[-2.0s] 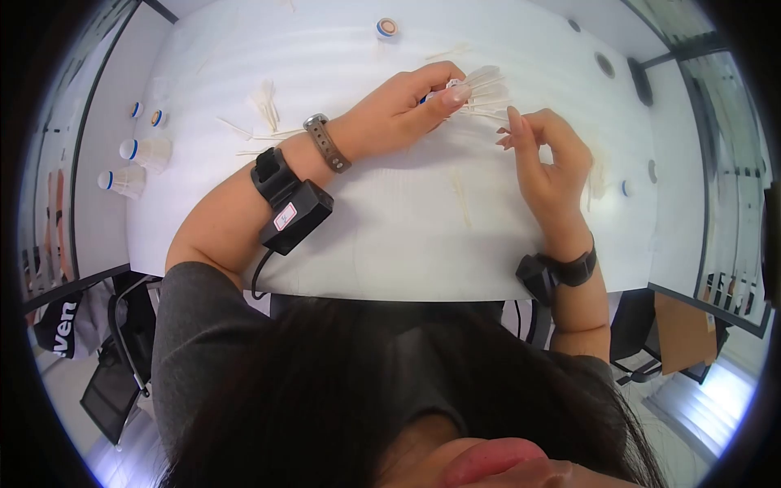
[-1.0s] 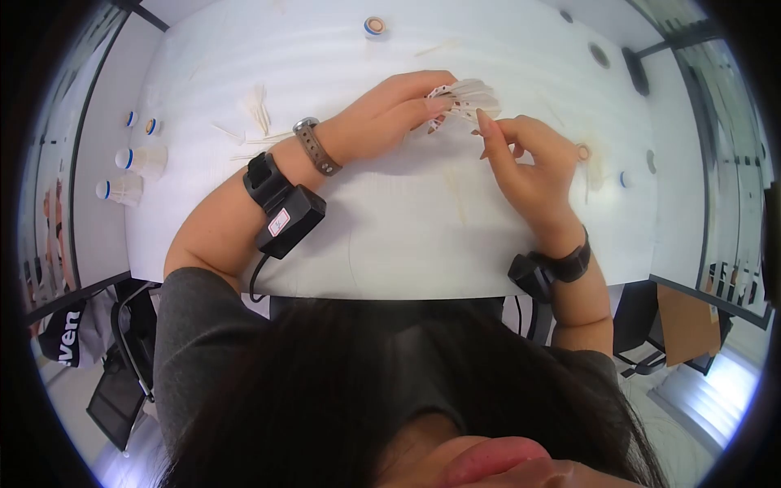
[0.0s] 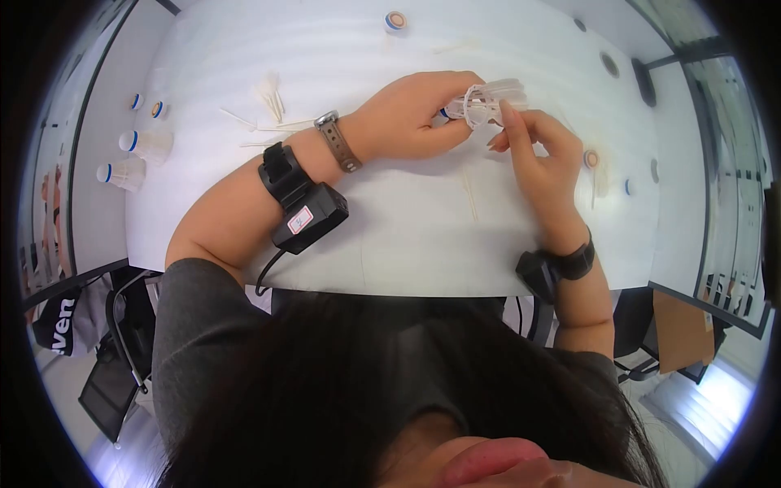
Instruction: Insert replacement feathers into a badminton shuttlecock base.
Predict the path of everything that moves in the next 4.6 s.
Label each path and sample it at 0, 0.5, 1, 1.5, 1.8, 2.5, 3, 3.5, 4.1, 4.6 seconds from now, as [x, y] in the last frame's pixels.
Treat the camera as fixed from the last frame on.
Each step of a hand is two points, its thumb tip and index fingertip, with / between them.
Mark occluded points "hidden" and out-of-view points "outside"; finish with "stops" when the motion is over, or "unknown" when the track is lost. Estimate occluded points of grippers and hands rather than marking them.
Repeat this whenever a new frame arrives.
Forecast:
partly feathered shuttlecock: [483, 104] [468, 67] [480, 95] [487, 104] [480, 99] [464, 64] [450, 72] [435, 47] [448, 57] [465, 66]
white feather: [500, 111] [530, 101] [556, 62] [301, 58] [249, 74] stops
white feather: [471, 193] [471, 193] [471, 193] [471, 193] [471, 193] [465, 190] [545, 93] [484, 90] [488, 126] [545, 110]
left hand: [467, 123]/[484, 102] [462, 91]/[465, 79] [468, 115]/[479, 99] [473, 121]/[489, 101] [465, 117]/[477, 101] [469, 90]/[466, 69] [485, 120]/[478, 106] [477, 65]/[474, 74] [480, 98]/[480, 79] [475, 95]/[479, 57]
right hand: [501, 112]/[499, 124] [549, 110]/[538, 102] [526, 104]/[528, 65] [413, 97]/[383, 63] [572, 150]/[558, 106] [466, 271]/[476, 219] [556, 133]/[543, 114] [501, 101]/[499, 88] [481, 115]/[481, 115] [525, 106]/[534, 108]

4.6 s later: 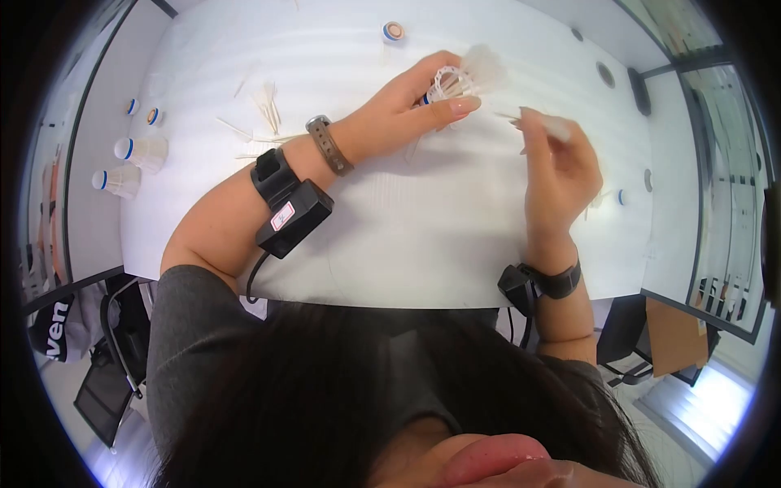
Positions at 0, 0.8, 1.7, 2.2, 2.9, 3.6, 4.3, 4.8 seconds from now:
partly feathered shuttlecock: [458, 79] [460, 88] [467, 112] [469, 111] [473, 97] stops
white feather: [537, 123] [513, 110] [490, 122] [489, 121] [496, 114] [492, 105] stops
left hand: [466, 110]/[471, 69] [473, 128]/[479, 83] [463, 138]/[480, 107] [467, 137]/[480, 105] [482, 130]/[479, 95] [478, 122]/[472, 82] [473, 122]/[473, 85] [480, 130]/[473, 94]
right hand: [517, 120]/[526, 123] [510, 120]/[509, 106] [482, 125]/[486, 130] [482, 124]/[483, 133] [497, 123]/[498, 116] [503, 123]/[502, 109] [510, 129]/[503, 100] [520, 128]/[515, 99]

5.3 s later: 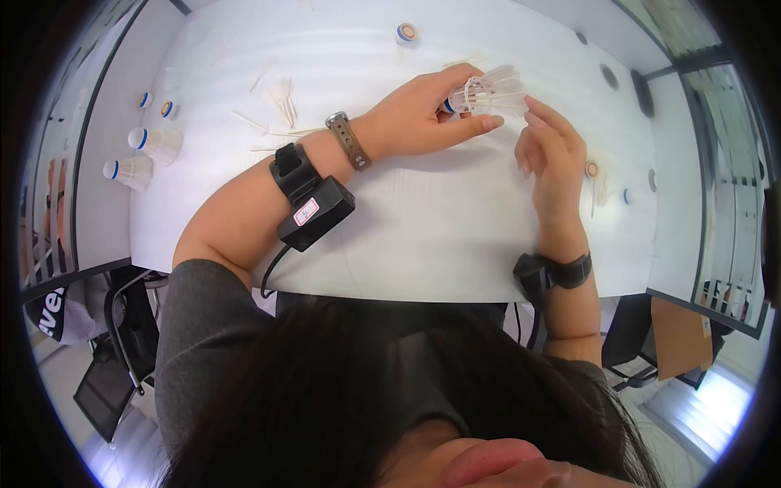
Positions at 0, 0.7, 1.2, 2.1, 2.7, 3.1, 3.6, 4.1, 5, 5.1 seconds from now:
partly feathered shuttlecock: [484, 94] [478, 84] [476, 74] [485, 86] [483, 74] [475, 70] [475, 96] [473, 101] hidden hidden
white feather: hidden hidden hidden [613, 183] [560, 104] [512, 102] [537, 98] [530, 101] hidden hidden
left hand: [491, 128]/[486, 91] [494, 129]/[483, 89] [481, 116]/[477, 79] [494, 129]/[489, 86] [493, 106]/[481, 82] [494, 115]/[475, 87] [482, 117]/[480, 103] [480, 126]/[481, 110] outside unknown
right hand: [530, 117]/[514, 97] [536, 107]/[536, 85] [625, 167]/[635, 154] [617, 159]/[621, 159] [586, 110]/[569, 96] [543, 104]/[520, 93] [566, 102]/[544, 96] [545, 102]/[535, 105] [589, 100]/[551, 98] [583, 99]/[545, 97]

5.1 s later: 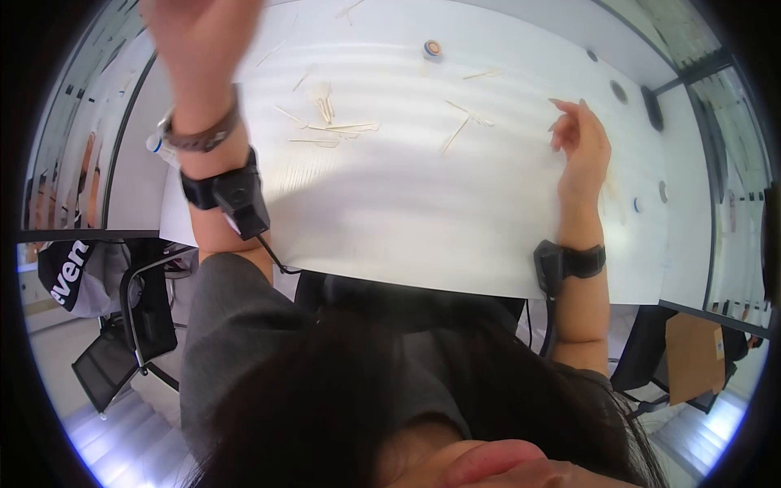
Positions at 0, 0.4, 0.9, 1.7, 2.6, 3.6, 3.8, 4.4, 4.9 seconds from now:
partly feathered shuttlecock: hidden hidden [468, 62] [507, 226] [509, 138] [494, 117] [500, 130] stops
white feather: hidden hidden hidden [608, 168] [584, 167] [528, 167] [537, 180] [530, 176] [521, 179]
left hand: outside [258, 9]/[241, 10] [480, 92]/[468, 56] [498, 266]/[489, 230] [527, 185]/[516, 158] [524, 149]/[516, 140] [527, 173]/[522, 155] [532, 171]/[520, 170] [527, 167]/[514, 162]
right hand: [585, 104]/[553, 105] [570, 103]/[542, 110] [637, 127]/[634, 132] [616, 192]/[615, 167] [589, 201]/[588, 184] [535, 192]/[529, 195] [546, 181]/[531, 186] [530, 183]/[516, 194] [517, 189]/[513, 196]

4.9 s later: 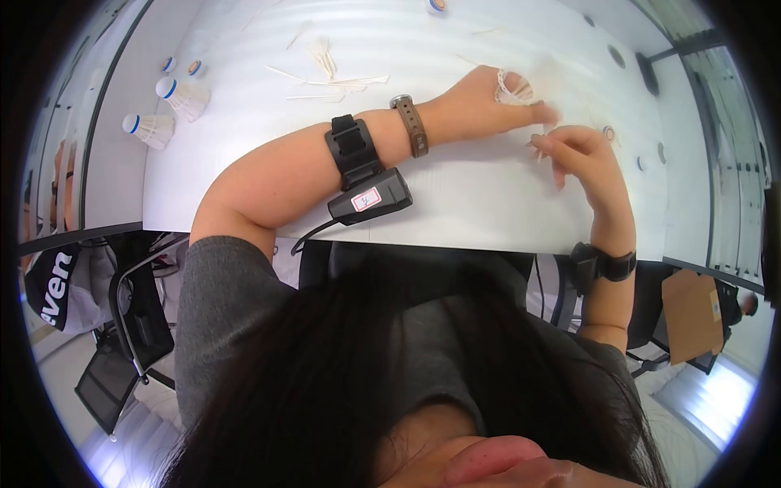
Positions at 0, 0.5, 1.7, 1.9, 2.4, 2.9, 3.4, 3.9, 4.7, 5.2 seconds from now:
partly feathered shuttlecock: [521, 85] [507, 48] [516, 72] [517, 72] [517, 72] [518, 70] [519, 72] [522, 81] [521, 78] [525, 52]
white feather: [544, 132] [583, 66] [572, 87] [571, 87] [565, 86] [568, 87] [565, 86] [559, 94] [566, 94] [580, 89]
left hand: [552, 119]/[534, 115] [542, 81]/[526, 62] [541, 94]/[528, 89] [544, 94]/[530, 89] [534, 100]/[525, 84] [540, 98]/[528, 85] [533, 95]/[528, 83] [531, 102]/[526, 86] [530, 98]/[523, 87] [546, 90]/[536, 65]
right hand: [541, 142]/[535, 150] [579, 68]/[562, 59] [565, 87]/[556, 83] [564, 89]/[556, 82] [576, 83]/[558, 90] [571, 82]/[555, 87] [574, 82]/[559, 87] [571, 80]/[560, 94] [563, 87]/[556, 100] [576, 85]/[565, 84]

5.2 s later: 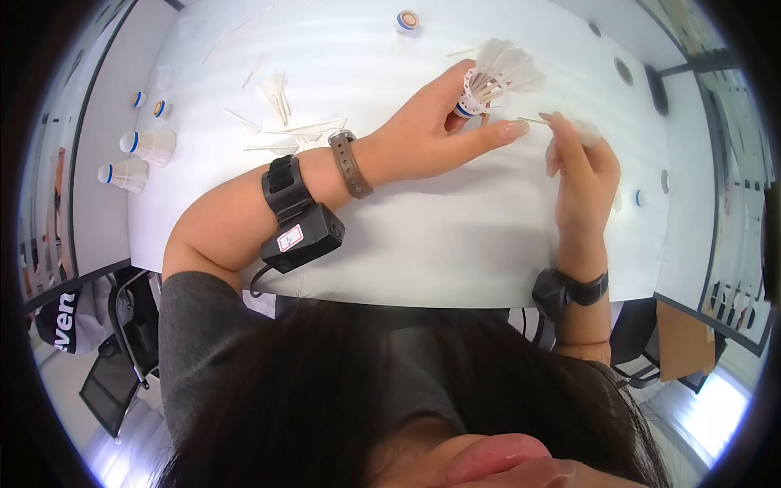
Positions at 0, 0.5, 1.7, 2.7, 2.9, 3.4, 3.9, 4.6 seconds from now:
partly feathered shuttlecock: [493, 82] [503, 105] [504, 115] [505, 126] stops
white feather: [564, 127] [563, 127] [547, 130] [536, 135] [536, 136] [538, 140] stops
left hand: [515, 135]/[509, 95] [516, 147]/[510, 97] [508, 154]/[512, 101] [502, 157]/[507, 116] [501, 159]/[507, 117] [513, 170]/[507, 122] [510, 169]/[510, 116] [504, 167]/[512, 116]
right hand: [558, 123]/[546, 119] [551, 125]/[547, 128] [534, 131]/[537, 147] [523, 137]/[517, 142] [523, 140]/[517, 137] [524, 139]/[516, 142] [527, 134]/[522, 145] [529, 143]/[526, 156]

